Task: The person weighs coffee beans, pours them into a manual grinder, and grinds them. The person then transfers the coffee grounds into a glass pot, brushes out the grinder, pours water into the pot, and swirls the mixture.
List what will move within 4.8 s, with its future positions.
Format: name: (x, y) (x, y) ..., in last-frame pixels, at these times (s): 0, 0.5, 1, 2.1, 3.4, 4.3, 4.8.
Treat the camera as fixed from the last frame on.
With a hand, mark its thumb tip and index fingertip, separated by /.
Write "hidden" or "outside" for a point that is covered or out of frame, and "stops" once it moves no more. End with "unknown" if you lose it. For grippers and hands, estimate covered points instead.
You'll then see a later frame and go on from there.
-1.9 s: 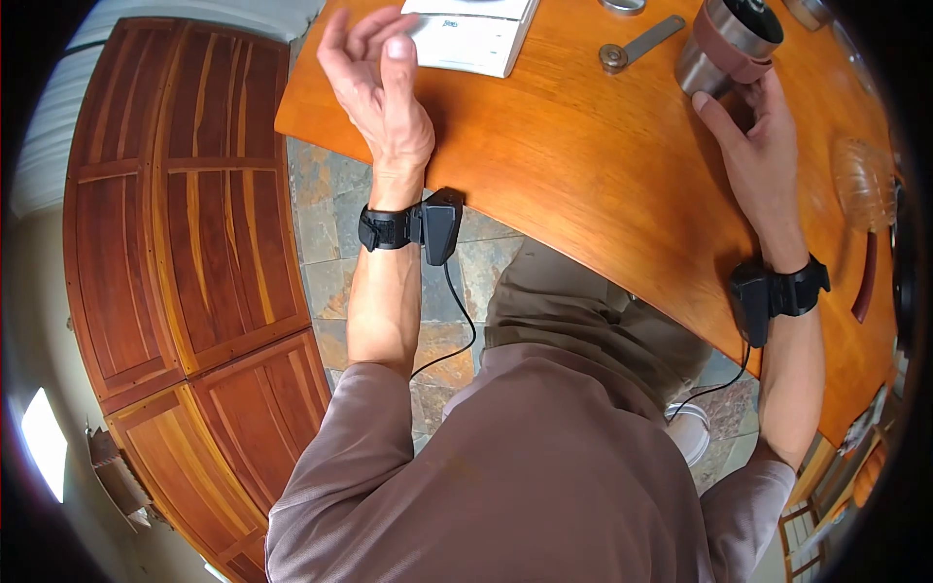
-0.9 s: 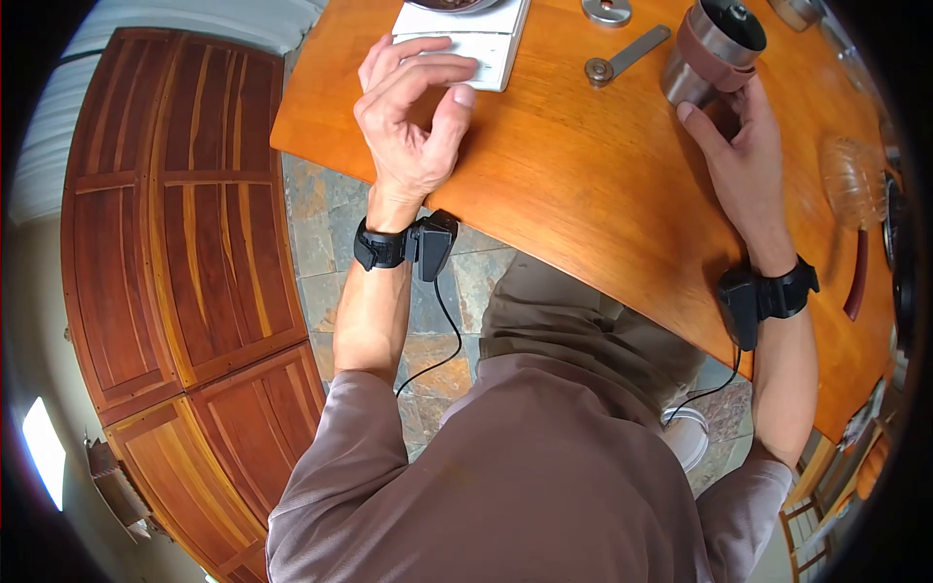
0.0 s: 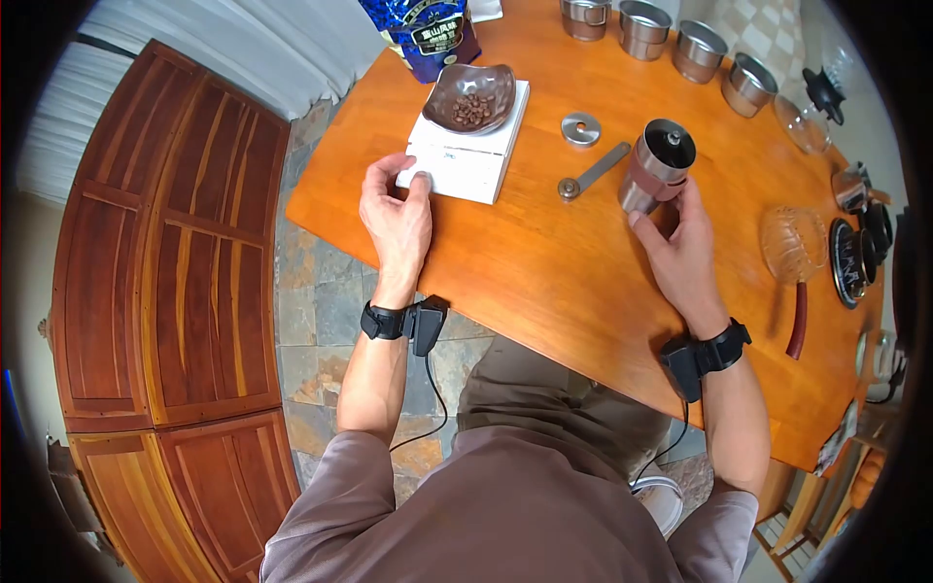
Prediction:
brown ceramic bean dish: (469, 99) (469, 99) (474, 99) (634, 67) (656, 71) (670, 74) (681, 72)
left hand: (413, 175)/(398, 156) (407, 134)/(390, 125) (446, 108)/(438, 108) (594, 49)/(601, 35) (630, 81)/(629, 14) (653, 108)/(646, 18) (673, 120)/(666, 20)
right hand: (638, 215)/(657, 170) (638, 216)/(664, 166) (638, 217)/(669, 161) (625, 145)/(696, 79) (627, 148)/(680, 79) (629, 144)/(696, 80) (629, 150)/(695, 80)

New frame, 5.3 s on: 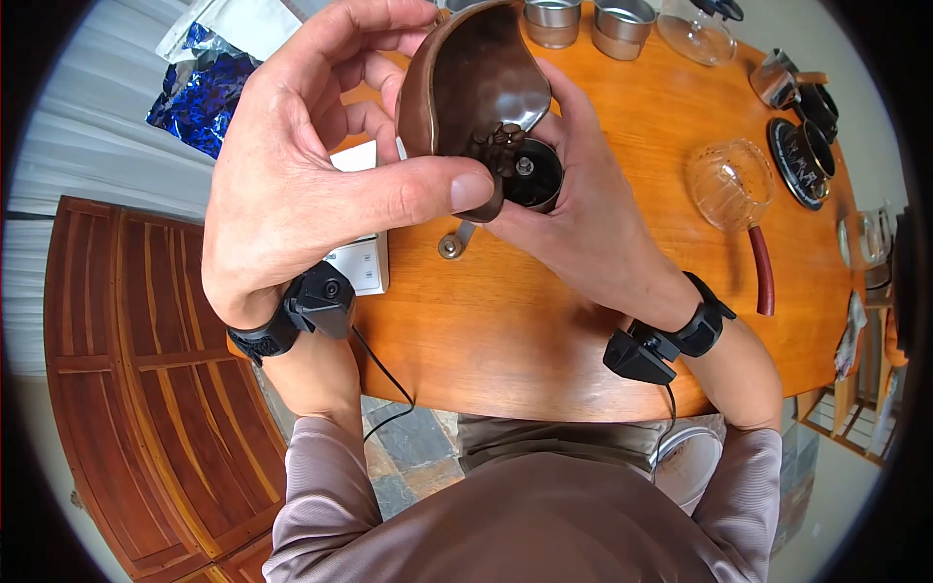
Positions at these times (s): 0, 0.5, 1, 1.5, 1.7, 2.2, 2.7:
brown ceramic bean dish: (471, 99) (471, 99) (469, 100) (467, 98) (466, 97) (369, 71) (312, 191)
left hand: (470, 184)/(430, 11) (464, 205)/outside (470, 223)/outside (468, 208)/(406, 2) (486, 204)/outside (301, 56)/(325, 38) (268, 202)/(285, 185)
right hand: (475, 202)/(533, 62) (477, 203)/(532, 55) (479, 201)/(530, 58) (478, 199)/(533, 55) (478, 202)/(535, 56) (480, 204)/(528, 65) (590, 83)/(589, 62)

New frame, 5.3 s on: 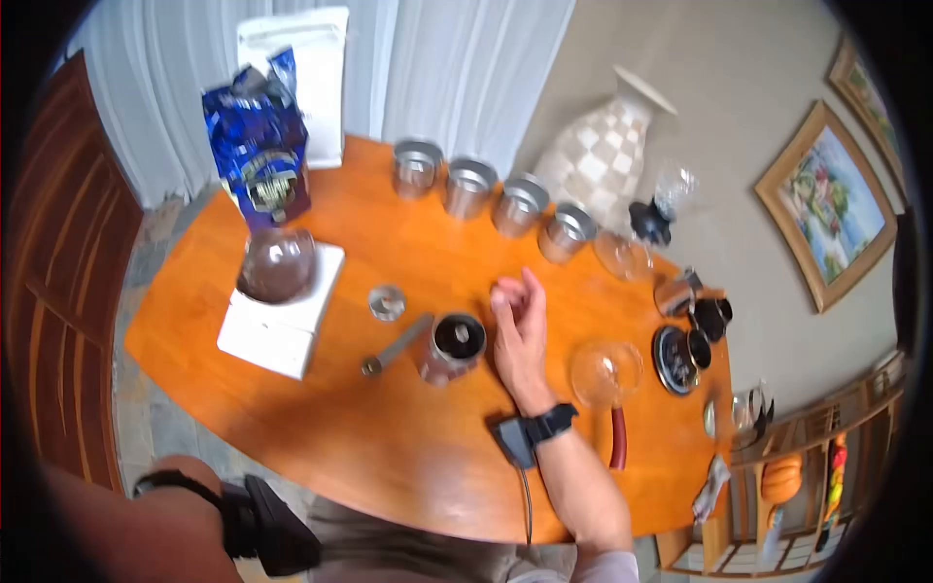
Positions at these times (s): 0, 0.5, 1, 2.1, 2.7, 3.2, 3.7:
round metal grinder lid: (385, 302) (385, 302) (391, 299) (480, 314) hidden hidden (454, 318)
left hand: (129, 569)/(111, 547) (363, 546)/(287, 502) (392, 300)/(377, 269) (506, 343)/(496, 300) (519, 342)/(490, 327) (558, 319)/(534, 282) unknown
right hand: (492, 297)/(517, 272) (490, 295)/(518, 268) (477, 347)/(499, 282) (439, 359)/(462, 320) (445, 357)/(471, 326) (440, 365)/(465, 329) (434, 362)/(462, 328)

